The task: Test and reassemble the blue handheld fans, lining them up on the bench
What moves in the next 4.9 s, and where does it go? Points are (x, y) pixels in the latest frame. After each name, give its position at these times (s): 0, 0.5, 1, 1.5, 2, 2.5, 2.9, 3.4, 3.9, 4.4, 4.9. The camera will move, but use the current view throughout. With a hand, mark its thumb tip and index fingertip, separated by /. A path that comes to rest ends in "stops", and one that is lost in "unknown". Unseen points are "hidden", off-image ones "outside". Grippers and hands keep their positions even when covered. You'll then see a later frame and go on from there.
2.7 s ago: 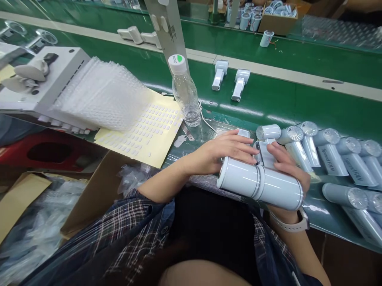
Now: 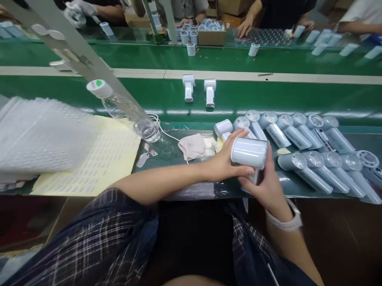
light blue handheld fan: (249, 156) (273, 171) (272, 180) stops
light blue handheld fan: (189, 87) (191, 85) (193, 92) (168, 132) (170, 139) stops
light blue handheld fan: (210, 91) (211, 90) (206, 93) (182, 123) (192, 136) (200, 143) (199, 146) (204, 147) (205, 149) (191, 152) (122, 187)
white charging cable: (173, 139) (173, 139) (199, 172) (203, 170) (214, 173) hidden hidden hidden hidden hidden (220, 162)
left hand: (250, 178)/(249, 134) (217, 94)/(203, 95) (207, 105)/(199, 105) (175, 156)/(181, 146) (186, 134)/(195, 141) (189, 135)/(210, 135) (192, 139)/(210, 142) (192, 139)/(219, 137) (195, 141)/(220, 140) (185, 143)/(207, 156) (112, 237)/(132, 185)

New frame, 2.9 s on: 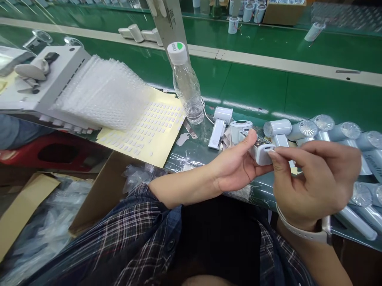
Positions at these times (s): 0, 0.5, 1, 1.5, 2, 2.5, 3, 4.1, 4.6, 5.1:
light blue handheld fan: (252, 141) (256, 144) (258, 146) (250, 147) (174, 161) (166, 130) (152, 141) (195, 117) (237, 125) (250, 133)
thin metal blade: (190, 130) (190, 130) (190, 130) (190, 130) (190, 130) (190, 130) (192, 143) (227, 170) (306, 191) (321, 189)
left hand: (251, 131)/(282, 142) (250, 132)/(289, 138) (251, 135)/(287, 142) (251, 135)/(277, 157) (166, 208)/(180, 162) (159, 155)/(142, 120) (154, 168)/(134, 129) (173, 112)/(183, 115) (225, 114)/(249, 120) (245, 124)/(270, 137)

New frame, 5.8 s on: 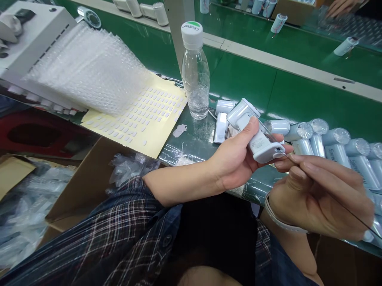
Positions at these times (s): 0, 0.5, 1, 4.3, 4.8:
light blue handheld fan: (253, 130) (250, 129) (248, 130) (240, 125) (238, 124)
thin metal blade: (334, 195) (322, 203) (311, 211) hidden (296, 207)
left hand: (254, 120)/(278, 136) (254, 120)/(270, 133) (250, 126)/(269, 138) (248, 118)/(262, 136) (245, 118)/(258, 132)

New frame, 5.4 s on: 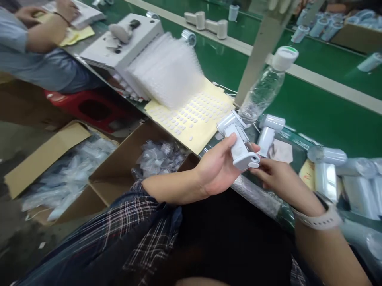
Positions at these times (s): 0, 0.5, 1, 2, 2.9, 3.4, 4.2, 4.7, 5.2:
light blue handheld fan: (269, 133) (269, 133) (269, 133) (269, 133) (269, 133) (269, 133) (269, 133) (311, 127) (364, 119)
light blue handheld fan: (236, 140) (218, 134) (258, 145) (236, 108) (188, 115) (243, 108) (278, 111) (281, 126) (300, 128)
small whitish wiping cloth: (282, 151) (277, 153) (282, 167) (295, 143) stops
white charging cable: hidden (264, 173) (264, 173) (264, 173) hidden hidden (272, 162) (279, 171) (274, 182)
left hand: (234, 135)/(249, 140) (219, 128)/(226, 130) (262, 146)/(276, 149) (247, 123)/(246, 102) (187, 132)/(191, 117) (261, 152)/(242, 116) (289, 103)/(275, 119) (296, 115)/(286, 124) (308, 118)/(301, 132)
right hand: (254, 165)/(257, 173) (282, 147)/(282, 148) (280, 173)/(282, 163) (273, 186)/(268, 197) unknown

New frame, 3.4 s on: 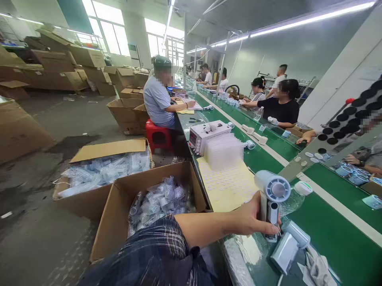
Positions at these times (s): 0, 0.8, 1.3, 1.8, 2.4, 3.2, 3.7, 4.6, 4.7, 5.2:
light blue handheld fan: (290, 245) (290, 245) (331, 258) (350, 258) (348, 250) (338, 246) (338, 250) (327, 253) (321, 273) outside
light blue handheld fan: (273, 200) (302, 219) (306, 236) (320, 245) (317, 240) (304, 231) (302, 245) (292, 236) (289, 249) (302, 276)
small whitish wiping cloth: (319, 269) (319, 269) (319, 269) (319, 269) (319, 269) (319, 269) (319, 269) (324, 269) (327, 265) outside
white charging cable: hidden (294, 281) outside outside (285, 285) outside outside outside stops
left hand: (283, 243)/(271, 206) (309, 217)/(300, 225) (318, 232)/(312, 239) (322, 235)/(326, 254) (311, 225)/(320, 257) (298, 215)/(311, 249) (291, 233)/(304, 263) (278, 218)/(296, 256) (280, 226)/(290, 269) (296, 251)/outside

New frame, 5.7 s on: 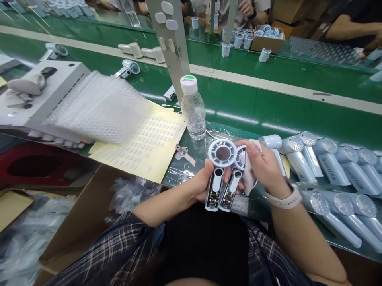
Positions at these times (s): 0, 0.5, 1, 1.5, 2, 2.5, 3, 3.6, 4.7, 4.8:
light blue handheld fan: (235, 175) (239, 192) (229, 178) (291, 180) (281, 177) (261, 169) (264, 169) (269, 168) (269, 169) (270, 172)
light blue handheld fan: (218, 170) (223, 182) (214, 172) (238, 163) (249, 156) (229, 150) (232, 152) (236, 155) (244, 163) (244, 164)
small whitish wiping cloth: (251, 168) (236, 160) (233, 132) (231, 140) stops
left hand: (206, 159)/(225, 182) (217, 164)/(229, 194) (202, 157)/(217, 183) (240, 171)/(244, 161) (259, 185)/(249, 163) (235, 176)/(229, 157) (238, 177)/(233, 158) (242, 171)/(235, 157) (238, 163)/(232, 158) (238, 165)/(233, 159)
right hand: (249, 141)/(238, 143) (226, 168)/(211, 151) (232, 124)/(232, 120) (261, 191)/(260, 169) (268, 189)/(266, 179) (255, 184)/(251, 172) (254, 184)/(252, 173) (264, 177)/(257, 171) (277, 171)/(259, 167) (277, 174)/(261, 171)

